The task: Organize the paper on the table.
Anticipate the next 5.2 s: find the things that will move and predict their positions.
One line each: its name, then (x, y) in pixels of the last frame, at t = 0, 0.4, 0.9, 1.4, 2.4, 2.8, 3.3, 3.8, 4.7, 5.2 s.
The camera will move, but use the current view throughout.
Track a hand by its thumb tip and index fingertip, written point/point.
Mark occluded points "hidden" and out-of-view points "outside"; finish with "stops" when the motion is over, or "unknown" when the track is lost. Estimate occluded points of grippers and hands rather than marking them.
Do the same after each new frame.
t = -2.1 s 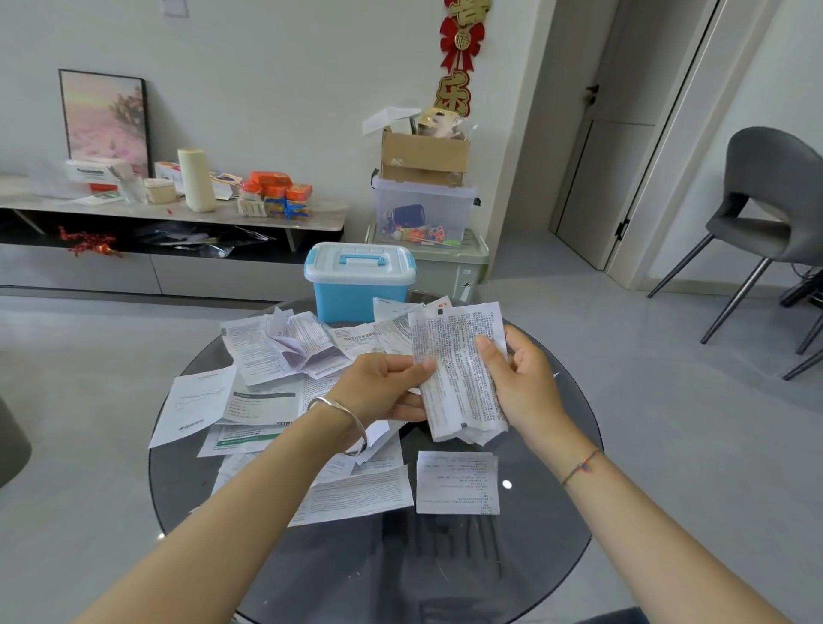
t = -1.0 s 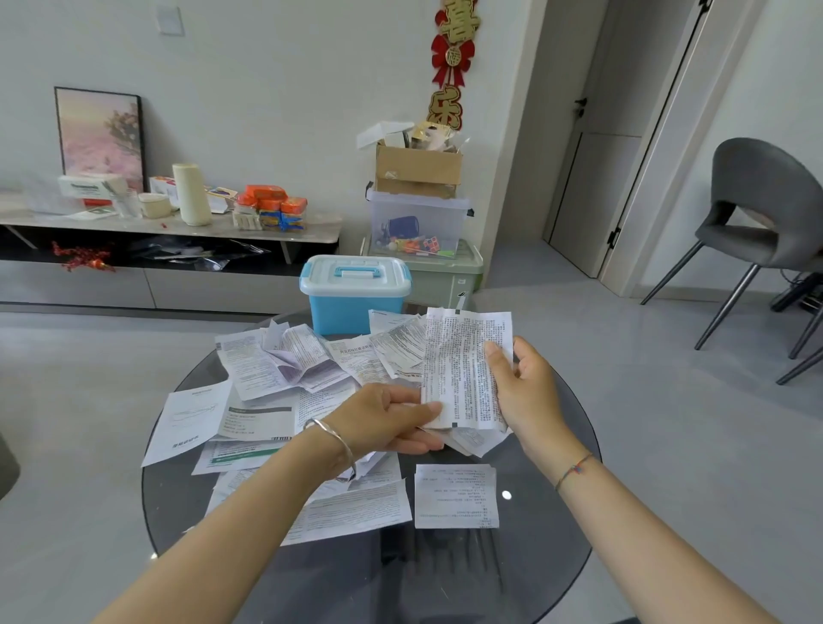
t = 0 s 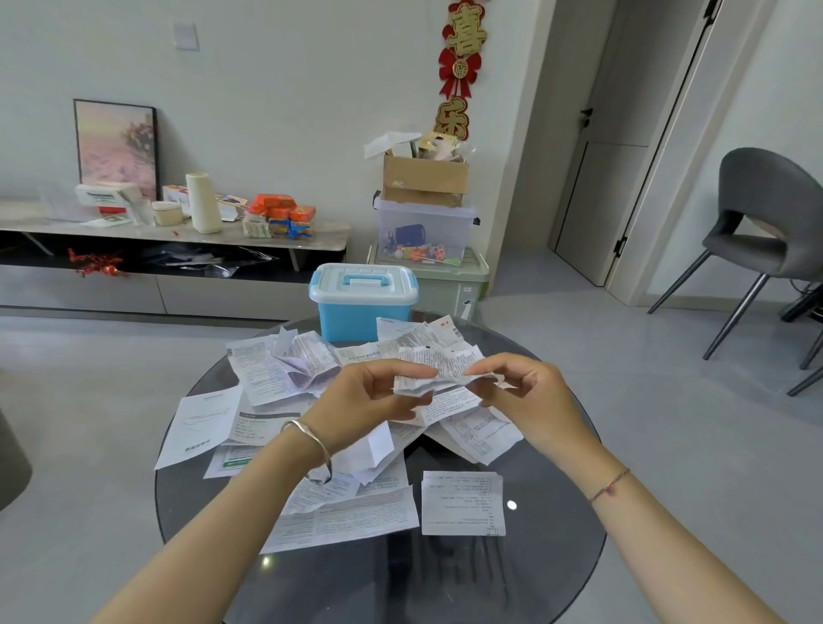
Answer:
white printed leaflet: (444, 374) (442, 342) (452, 360) (452, 364) (457, 398) (459, 390) (452, 393) (453, 382) (454, 369) (436, 368)
left hand: (427, 396)/(437, 376) (419, 357)/(428, 359) (432, 366)/(422, 373) (431, 368)/(395, 369) (438, 393)/(434, 363) (425, 376)/(411, 393) (424, 365)/(426, 365) (442, 382)/(434, 394) (459, 402)/(448, 409) (418, 385)/(418, 395)
right hand: (464, 382)/(462, 376) (470, 367)/(461, 368) (469, 360)/(468, 357) (468, 365)/(483, 372) (465, 376)/(471, 396) (468, 368)/(474, 391) (463, 372)/(475, 391) (470, 364)/(478, 383) (477, 358)/(480, 378) (469, 392)/(441, 371)

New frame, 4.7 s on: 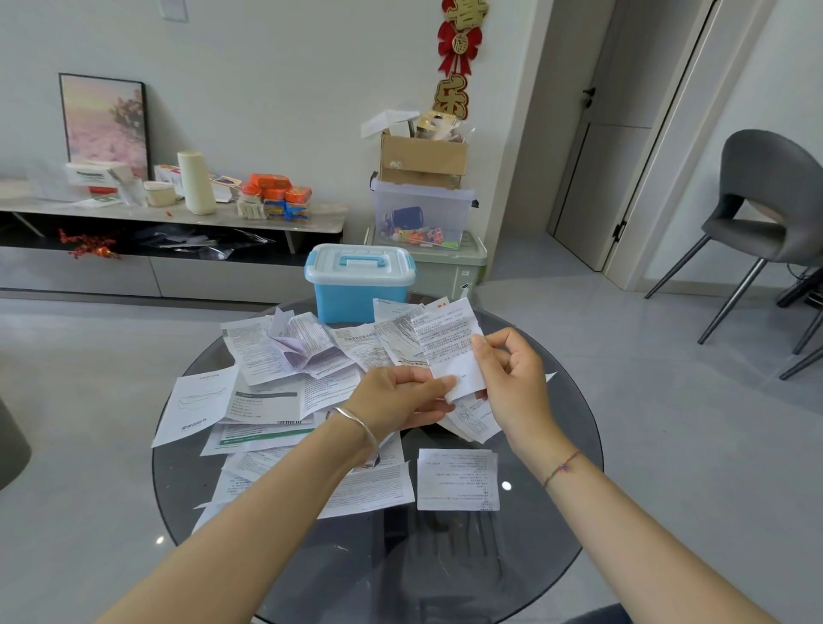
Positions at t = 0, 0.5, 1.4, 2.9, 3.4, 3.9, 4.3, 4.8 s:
white printed leaflet: (450, 347) (433, 346) (440, 348) (458, 347) (447, 352) (446, 369) (444, 375) (451, 364)
left hand: (455, 379)/(444, 386) (415, 363)/(414, 373) (428, 361)/(413, 372) (445, 361)/(429, 369) (428, 337)/(435, 338) (434, 348)/(437, 359) stops
right hand: (474, 336)/(477, 356) (465, 370)/(437, 349) (448, 349)/(447, 365) (470, 337)/(475, 354) (459, 344)/(464, 353) (447, 351)/(449, 352) (446, 358)/(448, 371) (454, 348)/(451, 359)

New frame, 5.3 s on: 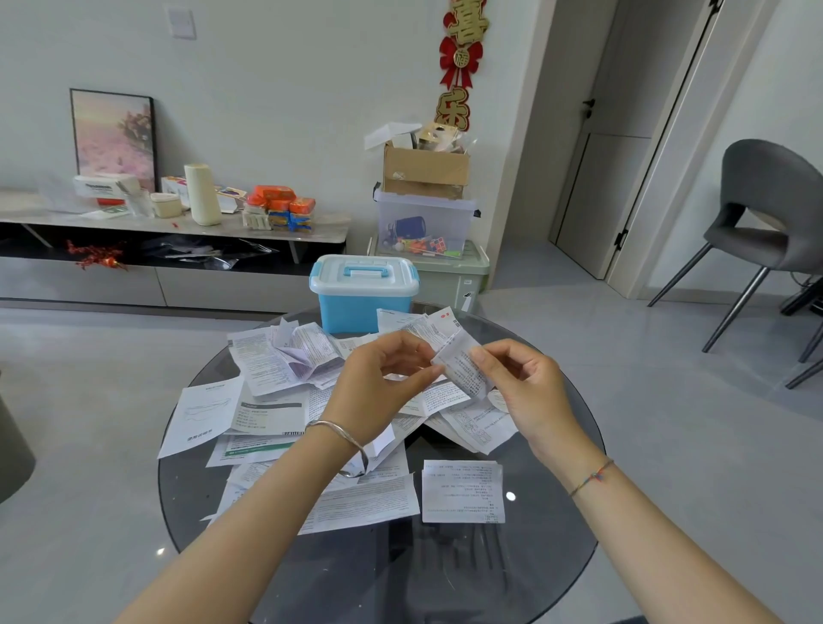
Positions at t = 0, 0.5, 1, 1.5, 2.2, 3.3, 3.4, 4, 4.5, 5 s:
white printed leaflet: (462, 365) (454, 371) (454, 370) (450, 355) (452, 407) (448, 404) (450, 403) (454, 393) (459, 406) (457, 483)
left hand: (444, 370)/(438, 359) (437, 366)/(408, 369) (422, 351)/(435, 331) (433, 355)/(432, 351) (443, 388)/(446, 386) (443, 384)/(445, 380) (440, 379)/(443, 377) (446, 381)/(445, 384) (436, 378)/(447, 384) (457, 494)/(452, 456)
right hand: (472, 351)/(468, 359) (459, 354)/(456, 366) (461, 356)/(458, 366) (454, 365)/(452, 363) (463, 380)/(455, 367) (457, 372)/(450, 373) (461, 366)/(455, 369) (454, 369)/(451, 372) (468, 383)/(456, 383) (464, 471)/(483, 475)

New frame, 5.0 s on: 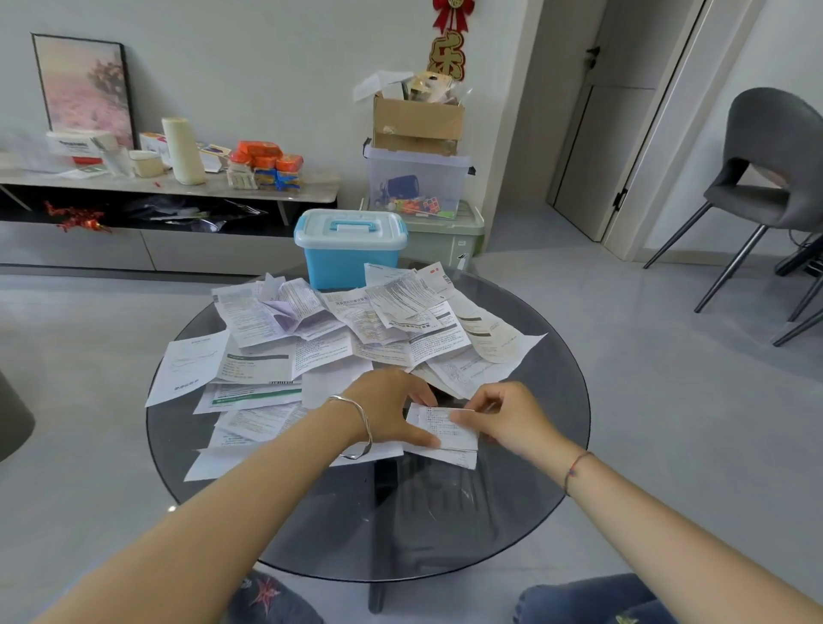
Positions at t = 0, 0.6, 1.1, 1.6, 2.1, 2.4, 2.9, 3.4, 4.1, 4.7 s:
white printed leaflet: (441, 427) (443, 431) (451, 344) (383, 305) (387, 292) (390, 283) (397, 264) (401, 270) (407, 282) (408, 294)
folded white printed paper: (444, 452) (444, 456) (447, 372) (458, 315) (420, 320) (415, 307) (432, 299) (424, 307) (429, 312) (437, 308)
left hand: (440, 437)/(437, 402) (443, 449)/(436, 411) (440, 347)/(429, 350) (382, 315)/(372, 300) (408, 323)/(415, 330) (401, 320)/(413, 319) (428, 315)/(415, 271) (418, 309)/(402, 294) (424, 314)/(399, 304) (422, 309)/(400, 317)
right hand: (449, 416)/(467, 419) (443, 432)/(459, 426) (474, 350)/(498, 338) (467, 320)/(459, 308) (446, 318)/(448, 284) (439, 335)/(435, 319) (452, 313)/(448, 321) (443, 315)/(440, 312) (430, 330)/(429, 314) (422, 327)/(415, 336)

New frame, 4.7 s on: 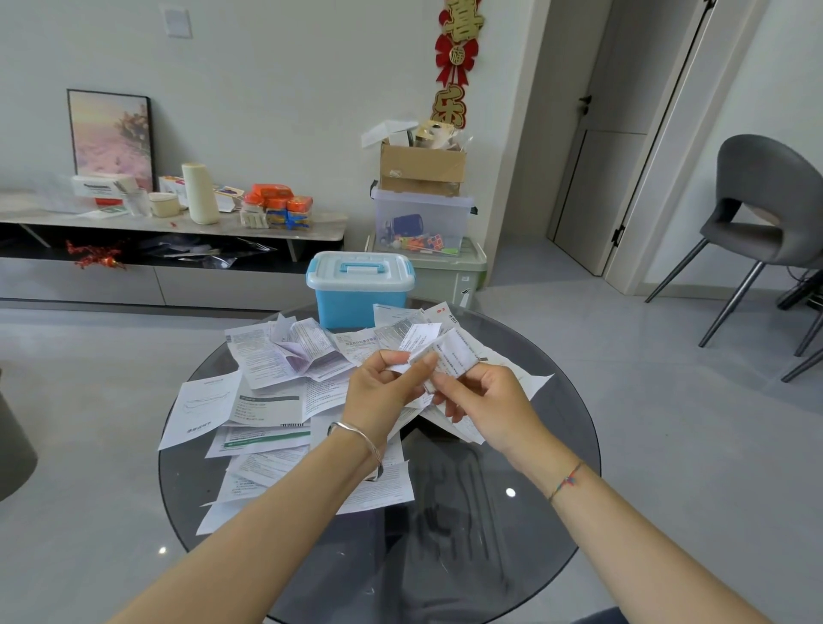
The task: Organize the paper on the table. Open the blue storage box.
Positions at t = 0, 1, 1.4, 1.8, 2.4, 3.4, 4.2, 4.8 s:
white printed leaflet: (419, 341) (433, 399) (442, 412) (449, 475) (448, 474) hidden hidden hidden
folded white printed paper: (447, 356) (434, 392) (443, 406) (449, 468) (449, 461) hidden hidden hidden
left hand: (432, 354)/(411, 362) (434, 387)/(433, 399) (434, 378)/(444, 405) (449, 441)/(435, 444) (434, 418)/(424, 410) (316, 256)/(306, 258) (306, 274)/(316, 285) (325, 267)/(319, 262)
right hand: (432, 373)/(426, 381) (442, 372)/(440, 380) (458, 384)/(454, 405) (447, 454)/(470, 479) (459, 426)/(482, 438) (402, 261)/(409, 271) (405, 266)/(400, 269) (403, 262)/(398, 263)

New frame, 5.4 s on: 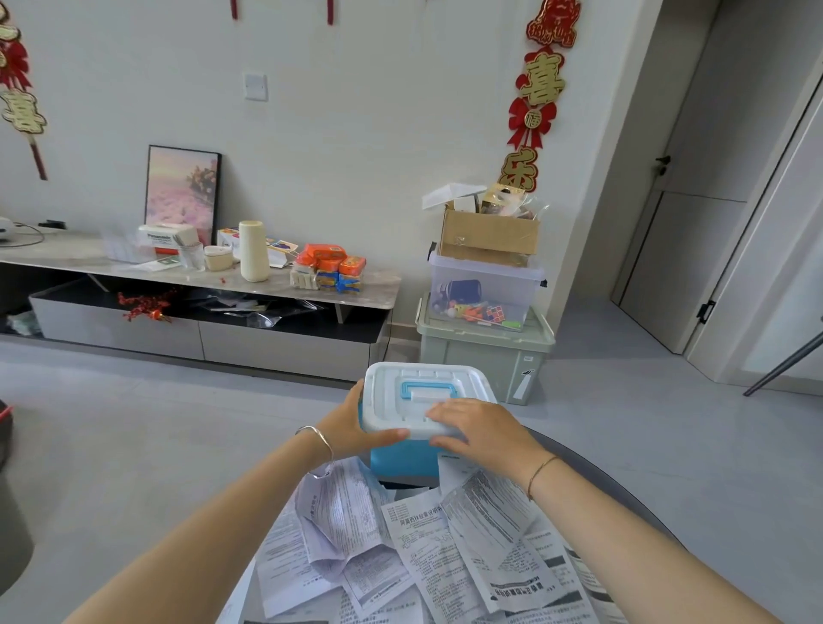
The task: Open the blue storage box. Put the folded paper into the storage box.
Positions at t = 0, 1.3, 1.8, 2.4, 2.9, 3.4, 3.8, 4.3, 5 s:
blue plastic storage box: (414, 454) (419, 425) (423, 424) (418, 420) (509, 331) (458, 385) (432, 415) stops
white box lid with blue handle: (427, 398) (418, 359) (478, 318) (359, 331) (339, 342) (420, 451) (412, 478) stops
left hand: (405, 432)/(386, 385) (399, 442)/(366, 377) (422, 345)/(403, 358) (319, 349)/(316, 342) (300, 357)/(297, 355) (383, 431)/(378, 430) (356, 424)/(368, 438) (352, 380)/(345, 366) outside
right hand: (428, 434)/(423, 405) (428, 371)/(430, 353) (534, 306)/(516, 306) (470, 418)/(488, 396) (572, 354)/(564, 338) (523, 393)/(509, 381) (499, 411)/(488, 404) (506, 402)/(516, 385) outside

